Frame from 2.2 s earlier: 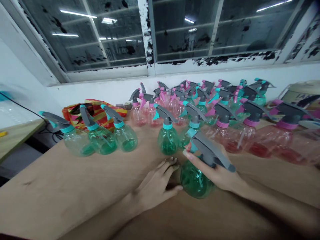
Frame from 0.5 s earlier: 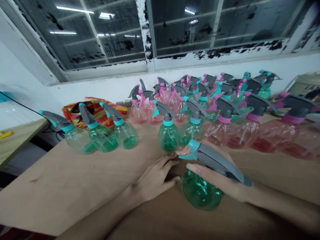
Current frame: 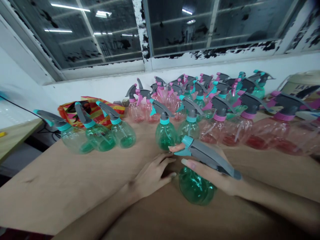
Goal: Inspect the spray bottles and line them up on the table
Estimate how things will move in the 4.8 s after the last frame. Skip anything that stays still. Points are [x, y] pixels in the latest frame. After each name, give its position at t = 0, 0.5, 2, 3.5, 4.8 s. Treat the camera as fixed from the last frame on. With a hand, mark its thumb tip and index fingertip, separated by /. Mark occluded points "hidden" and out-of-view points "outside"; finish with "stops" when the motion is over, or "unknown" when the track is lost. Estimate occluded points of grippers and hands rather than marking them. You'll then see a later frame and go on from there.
green spray bottle with grey and teal trigger: [199, 178] [198, 180] [200, 170] [200, 168] [166, 182]
left hand: [173, 174]/[178, 161] [174, 174]/[177, 162] [174, 173]/[177, 161] [172, 172]/[177, 157] [171, 211]/[173, 164]
right hand: [184, 164]/[174, 153] [182, 161]/[187, 167] [187, 150]/[188, 155] [185, 152]/[182, 150] [153, 192]/[151, 156]

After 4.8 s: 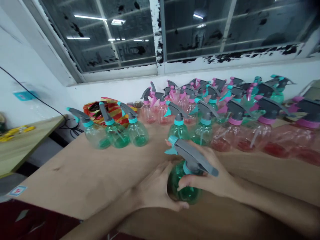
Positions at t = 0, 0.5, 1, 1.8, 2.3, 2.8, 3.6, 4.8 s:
green spray bottle with grey and teal trigger: [186, 177] [159, 146] [156, 135] [156, 131] [157, 129] stops
green spray bottle with grey and teal trigger: [178, 129] [178, 129] [178, 129] [178, 129] [178, 129] [178, 129] [186, 151] [232, 175]
left hand: [185, 208]/[187, 163] [153, 176]/[150, 150] [146, 177]/[146, 163] [145, 177]/[147, 163] [145, 177]/[146, 163] [149, 178]/[150, 163] [172, 175]/[169, 153] [203, 188]/[197, 159]
right hand: [175, 184]/[170, 151] [151, 153]/[158, 134] [150, 137]/[157, 125] [151, 132]/[158, 121] [163, 139]/[167, 128] [177, 129]/[187, 119] [183, 152]/[187, 141] [216, 151]/[205, 141]

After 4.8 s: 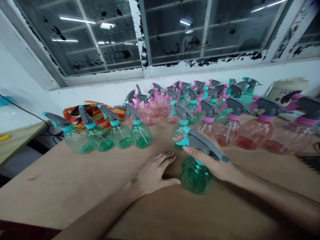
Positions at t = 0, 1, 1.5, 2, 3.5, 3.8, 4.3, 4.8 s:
green spray bottle with grey and teal trigger: [197, 169] [192, 160] stops
left hand: [181, 185]/[178, 158] [174, 171]/[173, 157] stops
right hand: [185, 148]/[177, 140] [182, 149]/[176, 140] [183, 151]/[174, 136] [182, 147]/[182, 151] [182, 150]/[182, 153] [182, 150]/[178, 143] [183, 149]/[182, 149] [182, 151]/[180, 151]

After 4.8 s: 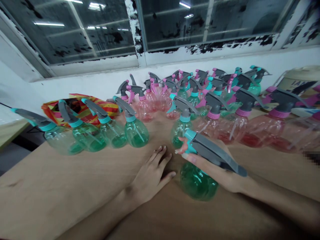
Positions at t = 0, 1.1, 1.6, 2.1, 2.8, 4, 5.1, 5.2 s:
green spray bottle with grey and teal trigger: [199, 173] [200, 173] [201, 174] [201, 174] [201, 176] [158, 132] [157, 126] [157, 126]
left hand: [173, 173]/[171, 154] [173, 173]/[171, 155] [173, 173]/[172, 154] [173, 172]/[171, 155] [174, 172]/[171, 155] [151, 188]/[151, 168] stops
right hand: [185, 156]/[182, 156] [184, 156]/[179, 152] [184, 157]/[184, 161] [186, 168]/[177, 144] [194, 178]/[193, 151] [153, 138]/[166, 124] [175, 141]/[178, 134] [188, 137]/[191, 134]

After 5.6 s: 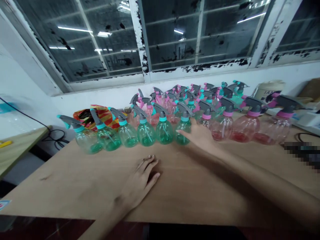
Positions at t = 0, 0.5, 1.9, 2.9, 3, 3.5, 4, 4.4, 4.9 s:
pale green spray bottle with grey and teal trigger: [183, 126] [194, 153] [195, 145] [196, 143] stops
left hand: [158, 173]/[158, 162] [186, 184]/[175, 153] [191, 179]/[180, 149] unknown
right hand: [178, 129]/[190, 120] [188, 161]/[197, 145] [187, 135]/[181, 131] [186, 134]/[182, 129] [186, 134]/[183, 132] [186, 134]/[182, 132] [186, 133]/[186, 135] stops

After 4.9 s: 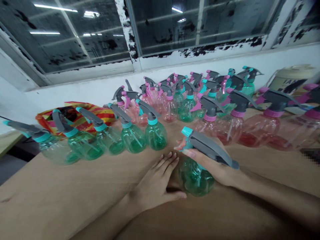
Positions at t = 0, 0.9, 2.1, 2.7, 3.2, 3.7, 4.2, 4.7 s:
pale green spray bottle with grey and teal trigger: [198, 170] [196, 169] [197, 168] [197, 169] [198, 170] [197, 172] [199, 172] [186, 140]
left hand: [188, 199]/[180, 158] [188, 199]/[180, 160] [188, 199]/[180, 159] [187, 199]/[181, 159] [187, 197]/[181, 157] [188, 199]/[180, 159] [189, 199]/[180, 160] [188, 189]/[174, 160]
right hand: [182, 151]/[179, 153] [181, 152]/[176, 146] [182, 151]/[177, 141] [182, 150]/[176, 145] [181, 148]/[190, 158] [178, 162]/[181, 130] [196, 181]/[200, 152] [181, 143]/[188, 130]

